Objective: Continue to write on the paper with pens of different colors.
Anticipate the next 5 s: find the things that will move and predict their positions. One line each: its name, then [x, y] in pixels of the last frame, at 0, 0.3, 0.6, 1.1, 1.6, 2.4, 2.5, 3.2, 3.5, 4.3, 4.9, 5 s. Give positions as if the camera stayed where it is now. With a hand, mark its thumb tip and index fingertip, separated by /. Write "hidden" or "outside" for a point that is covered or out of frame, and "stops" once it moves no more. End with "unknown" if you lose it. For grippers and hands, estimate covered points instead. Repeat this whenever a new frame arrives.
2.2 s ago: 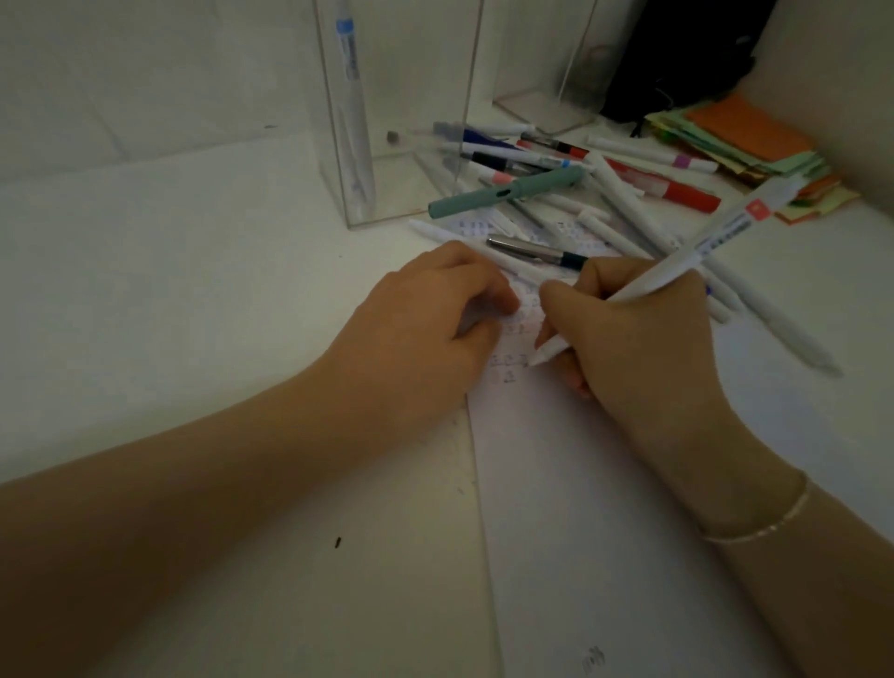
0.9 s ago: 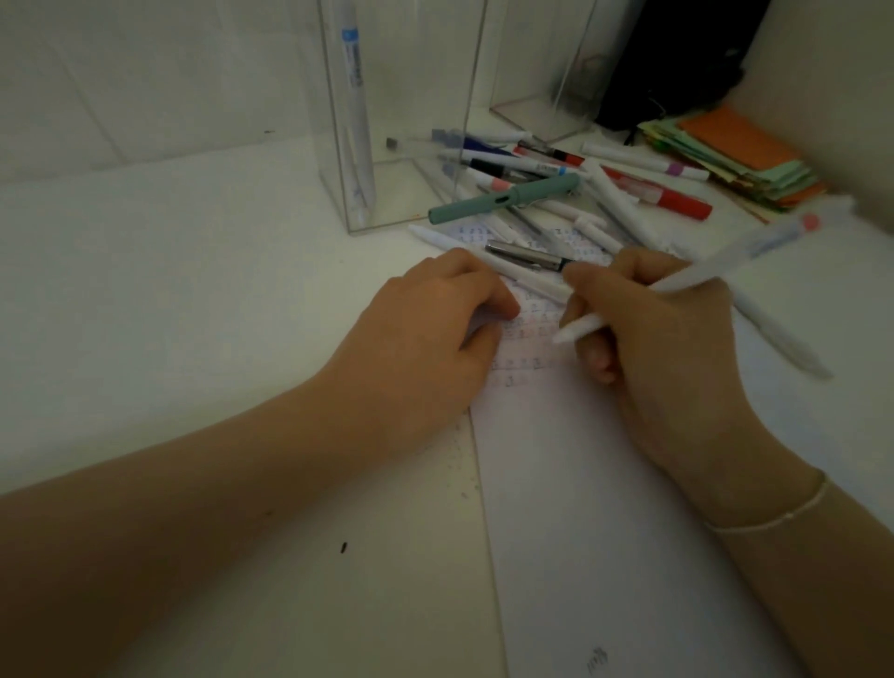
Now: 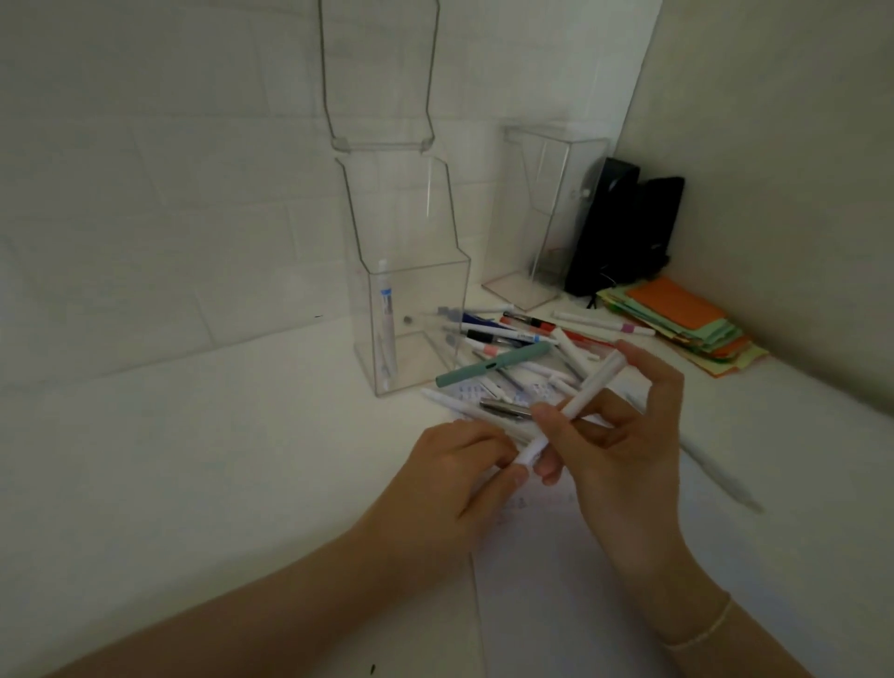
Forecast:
white pen with orange-red label: [570, 408] [586, 281] [430, 157] [411, 320] stops
white pen with blue label: [478, 415] [478, 415] [478, 415] [478, 415] [525, 376] [499, 368] [500, 397] [578, 396] [647, 433] [618, 443] [610, 445] [614, 438]
left hand: [527, 462]/[523, 470] [508, 443]/[514, 430] [494, 470]/[506, 444] [495, 471]/[502, 443] [499, 450]/[503, 425] [473, 404]/[483, 457] [468, 385]/[489, 445] [459, 437]/[494, 408] [543, 541]/[502, 409] [542, 570]/[504, 413] stops
right hand: [534, 404]/[606, 335] [573, 258]/[657, 185] [421, 138]/[437, 62] [505, 311]/[510, 319] [516, 397]/[532, 394] [460, 406]/[468, 399] [456, 370]/[480, 415] [597, 335]/[570, 368] [566, 391]/[561, 402] [536, 450]/[551, 477] [534, 452]/[548, 483] [544, 451]/[560, 478]

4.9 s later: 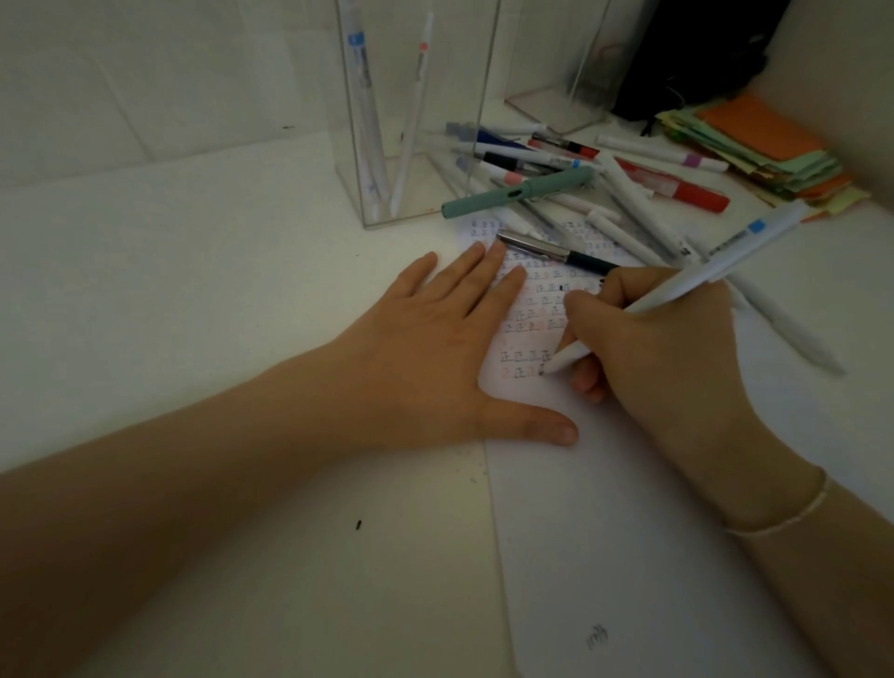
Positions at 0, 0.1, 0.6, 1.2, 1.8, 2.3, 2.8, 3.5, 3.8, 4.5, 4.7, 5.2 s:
white pen with blue label: [675, 288] [680, 279] [663, 295] [622, 246] outside [408, 119] stops
dark fountain pen with silver cap: [566, 256] [566, 256] [566, 256] [566, 256] [566, 256] [566, 256] [564, 245] [555, 94] [567, 152] [750, 293] [720, 290] [716, 311]
left hand: [569, 427]/[532, 250] [571, 429]/[533, 249] [572, 348]/[586, 304] [557, 314]/[566, 294] [539, 319]/[502, 237] [537, 323]/[504, 238] [539, 322]/[503, 237] [514, 227]/[508, 241] [532, 224]/[514, 260] [493, 260]/[512, 279] [526, 320]/[539, 300] [531, 326]/[541, 301]
right hand: [569, 297]/[583, 335] [581, 297]/[598, 330] [550, 279]/[565, 303] [591, 246]/[694, 140] outside outside [555, 255]/[549, 223] [475, 125]/[524, 168] [469, 176]/[466, 243] [581, 285]/[610, 307] [590, 268]/[605, 318] [562, 276]/[576, 322]

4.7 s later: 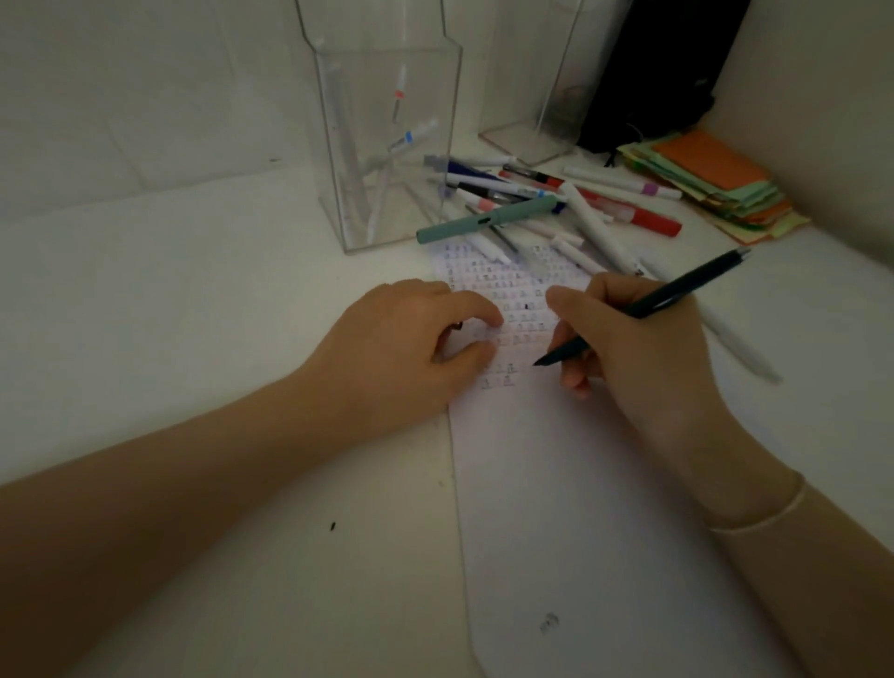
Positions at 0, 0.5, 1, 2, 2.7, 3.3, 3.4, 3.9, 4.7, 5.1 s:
dark fountain pen with silver cap: [641, 308] [615, 326] [602, 321] [593, 326] [577, 302] [568, 283] [573, 283] [530, 307] hidden outside
left hand: [492, 336]/[504, 318] [497, 342]/[507, 319] [496, 342]/[509, 320] [499, 342]/[509, 317] [477, 313]/[490, 327] [479, 315]/[499, 325] [480, 306]/[498, 320] [497, 325]/[512, 335] outside outside
right hand: [547, 289]/[562, 333] [521, 297]/[534, 337] [532, 310]/[547, 351] [526, 318]/[540, 359] [567, 286]/[557, 304] [571, 289]/[557, 296] [577, 288]/[561, 299] [552, 277]/[528, 329] outside outside

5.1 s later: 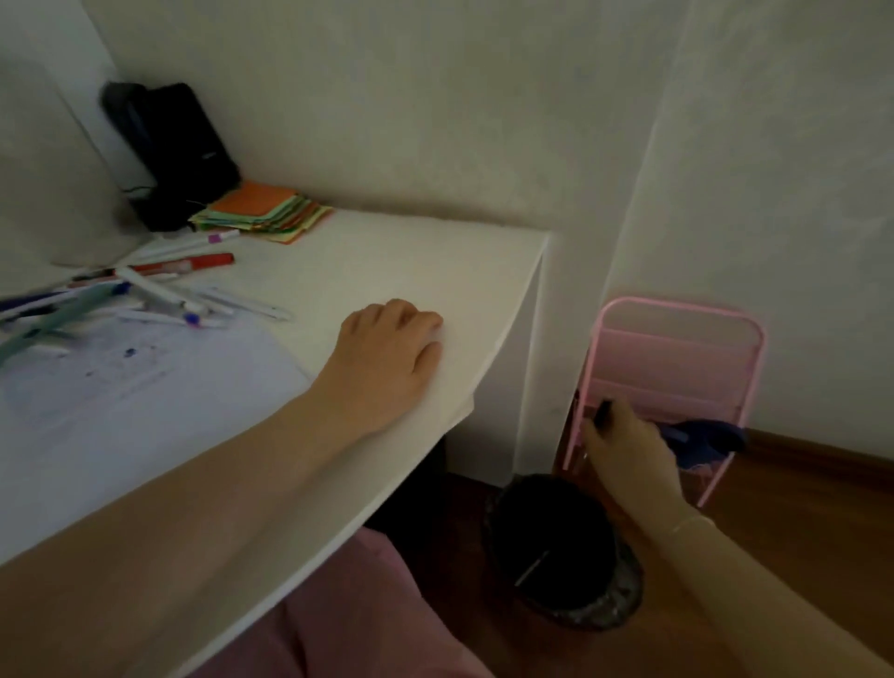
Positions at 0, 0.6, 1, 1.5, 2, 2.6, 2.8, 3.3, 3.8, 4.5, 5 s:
white marker with pink band: hidden hidden hidden [162, 315] [88, 302] [57, 288] [37, 271] [131, 306] [153, 339] [153, 330] [143, 334]
left hand: [436, 344]/[436, 322] [439, 338]/[435, 336] [192, 351]/[206, 347] [70, 387]/[89, 377] outside/[17, 366] outside/[30, 353] outside outside [31, 381]/[10, 424] [37, 385]/[7, 426] [38, 384]/[8, 425]
right hand: [587, 419]/[600, 425] [579, 335]/[582, 340] [245, 293]/[230, 274] [152, 311]/[148, 293] [28, 286]/[28, 309] outside outside [2, 342]/[26, 351] [82, 373]/[109, 387] stops

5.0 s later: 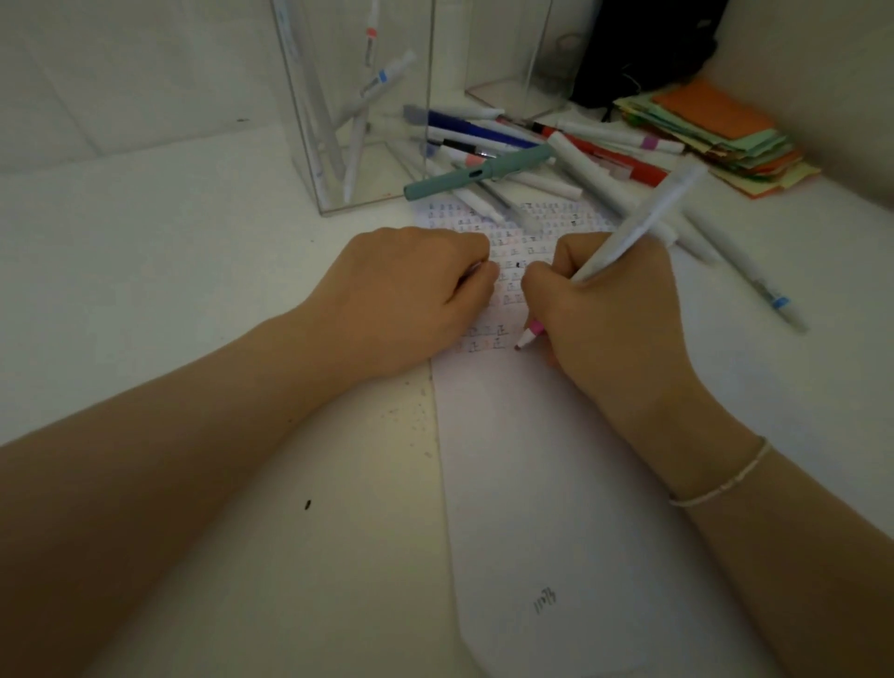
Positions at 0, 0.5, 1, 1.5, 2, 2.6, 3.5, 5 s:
white marker with pink band: [610, 252] [659, 259] [611, 253] [542, 301] outside outside hidden hidden
white pen with black label: [468, 196] [468, 196] [468, 196] [468, 196] hidden hidden hidden [615, 214]
left hand: [495, 257]/[455, 293] [517, 259]/[525, 246] [519, 253]/[531, 260] [494, 238]/[493, 299] [780, 198]/[748, 241] outside [573, 241]/[603, 243] [459, 259]/[460, 233]
right hand: [538, 276]/[554, 310] [611, 203]/[590, 222] [585, 201]/[561, 227] [509, 245]/[502, 283] [893, 231]/outside outside [820, 213]/[798, 168] [673, 68]/[690, 98]

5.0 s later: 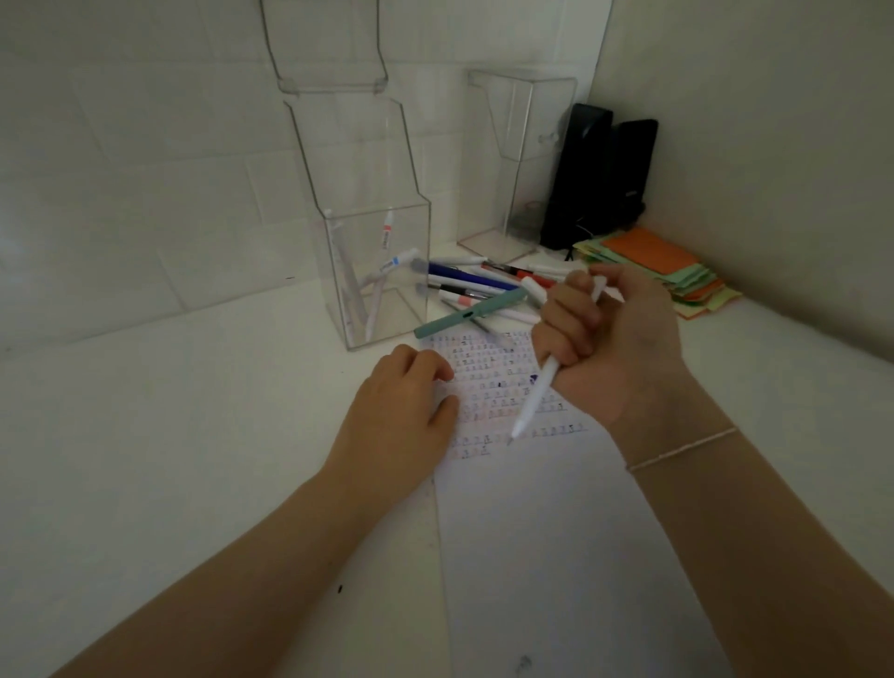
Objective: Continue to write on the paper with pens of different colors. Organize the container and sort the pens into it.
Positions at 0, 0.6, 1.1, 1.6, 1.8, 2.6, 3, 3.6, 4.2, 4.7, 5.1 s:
white pen with black label: [557, 358] [559, 326] [555, 348] [609, 373] [593, 374] [581, 379] [580, 370] [558, 391] [549, 360] [511, 74] [378, 244]
left hand: [453, 386]/[453, 366] [457, 396]/[476, 387] [522, 506]/[492, 366] [522, 506]/[489, 364] [522, 507]/[491, 364] [524, 513]/[491, 365] [523, 506]/[493, 364] [524, 437]/[522, 386] [510, 417]/[515, 395] [454, 389]/[460, 354] [450, 391]/[460, 348]
right hand: [585, 265]/[592, 291] [563, 281]/[538, 297] [554, 339]/[545, 323] [510, 366]/[522, 397] [518, 388]/[530, 417] [510, 394]/[523, 422] [522, 389]/[548, 414] [519, 356]/[532, 386] [534, 340]/[586, 309] [545, 33]/[535, 45] [359, 188]/[371, 220]

